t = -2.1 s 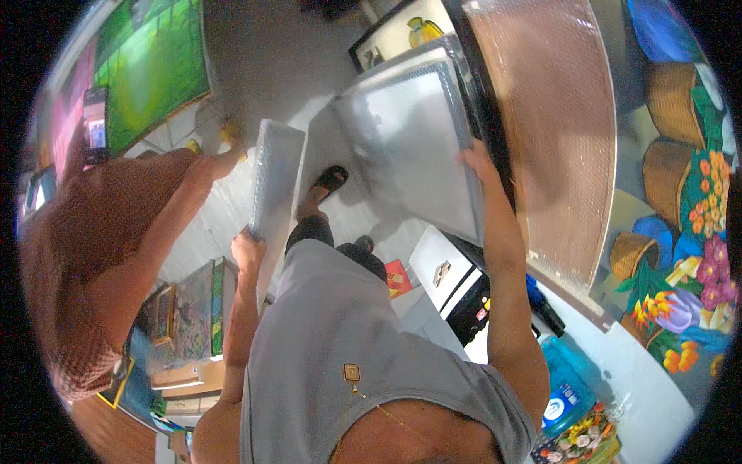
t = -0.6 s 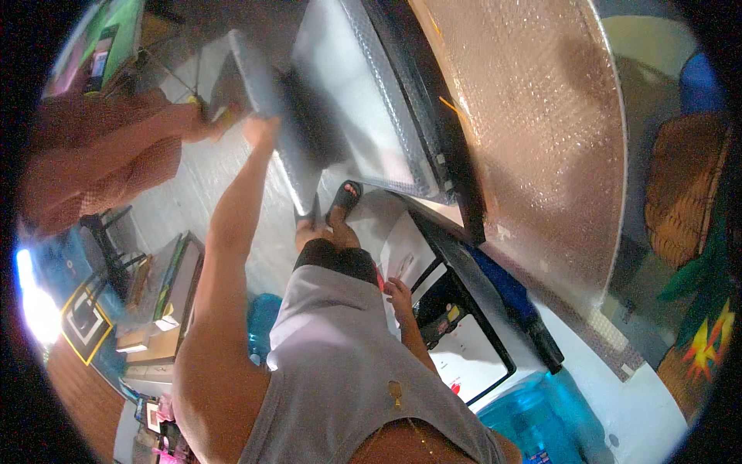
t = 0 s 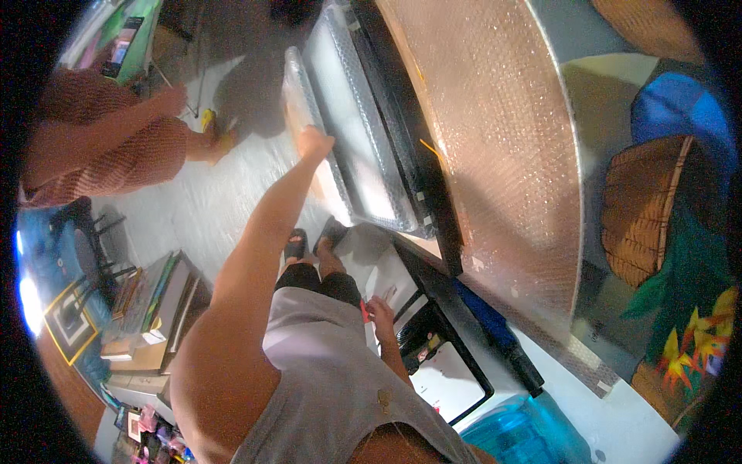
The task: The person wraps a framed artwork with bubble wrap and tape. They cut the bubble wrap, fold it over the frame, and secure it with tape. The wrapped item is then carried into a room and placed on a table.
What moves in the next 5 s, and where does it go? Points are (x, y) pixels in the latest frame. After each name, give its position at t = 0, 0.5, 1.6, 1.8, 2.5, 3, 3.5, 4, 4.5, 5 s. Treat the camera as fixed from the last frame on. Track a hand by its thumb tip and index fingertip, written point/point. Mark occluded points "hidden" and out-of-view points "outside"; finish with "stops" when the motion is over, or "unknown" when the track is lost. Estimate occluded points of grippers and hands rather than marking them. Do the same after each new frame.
left hand: (328, 138)/(313, 133) (294, 238)/(289, 230) (151, 299)/(155, 299) (119, 280)/(123, 279) (49, 190)/(51, 189) (59, 174)/(62, 176) (55, 125)/(56, 127) unknown
right hand: (372, 302)/(371, 297) (348, 278)/(350, 275) (129, 202)/(134, 197) (89, 186)/(93, 179) (60, 174)/(65, 173) (57, 123)/(63, 117) (75, 124)/(80, 126) (56, 140)/(59, 140) (69, 78)/(72, 79) unknown

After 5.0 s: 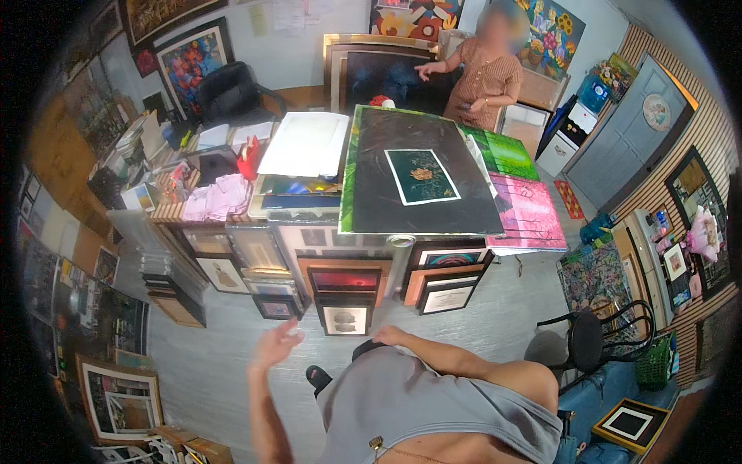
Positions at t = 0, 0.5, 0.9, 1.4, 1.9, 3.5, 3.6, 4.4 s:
left hand: (299, 339)/(293, 324) (118, 282)/(125, 261) (323, 362)/(331, 368) (325, 364)/(333, 374) (326, 363)/(333, 375) outside outside unknown
right hand: (373, 342)/(375, 339) (307, 384)/(310, 383) (310, 390)/(318, 389) (314, 388)/(321, 388) (323, 388)/(329, 387) (505, 127)/(513, 92) (496, 110)/(501, 75) (173, 155)/(159, 125)

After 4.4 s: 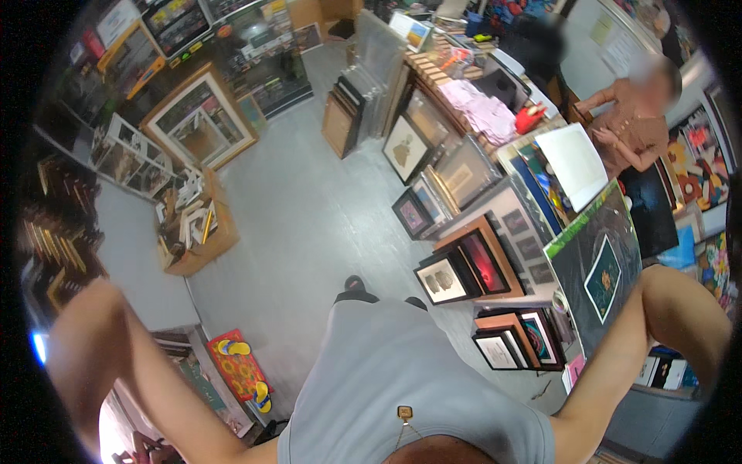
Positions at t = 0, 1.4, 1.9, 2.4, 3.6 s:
left hand: outside (193, 42)/(212, 24) (198, 26)/(212, 16) (268, 19)/(285, 11) (325, 344)/(328, 344)

